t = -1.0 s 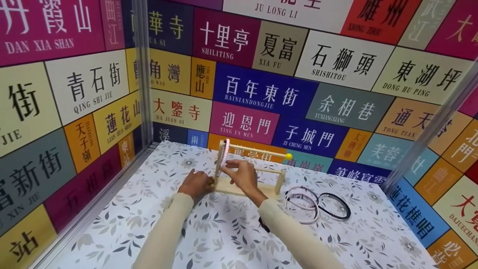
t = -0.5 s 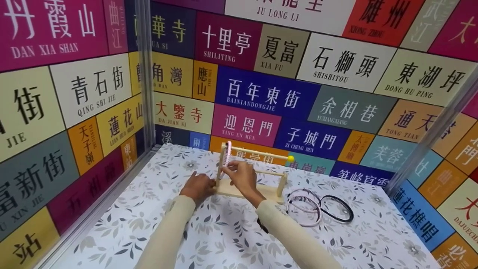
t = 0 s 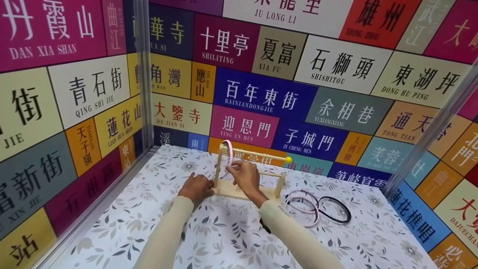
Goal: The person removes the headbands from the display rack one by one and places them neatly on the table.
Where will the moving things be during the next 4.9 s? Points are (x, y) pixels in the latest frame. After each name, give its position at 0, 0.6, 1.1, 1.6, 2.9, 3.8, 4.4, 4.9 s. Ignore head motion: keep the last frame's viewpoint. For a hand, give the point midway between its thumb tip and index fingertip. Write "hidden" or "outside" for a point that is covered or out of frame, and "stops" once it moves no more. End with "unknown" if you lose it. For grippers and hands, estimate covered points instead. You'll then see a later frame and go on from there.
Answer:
pale pink headband: (227, 152) (237, 147) (246, 144) (258, 144) (298, 152) (327, 183) (338, 207) (336, 216)
right hand: (232, 162) (243, 156) (257, 153) (271, 153) (313, 158) (347, 190) (358, 216) (359, 227)

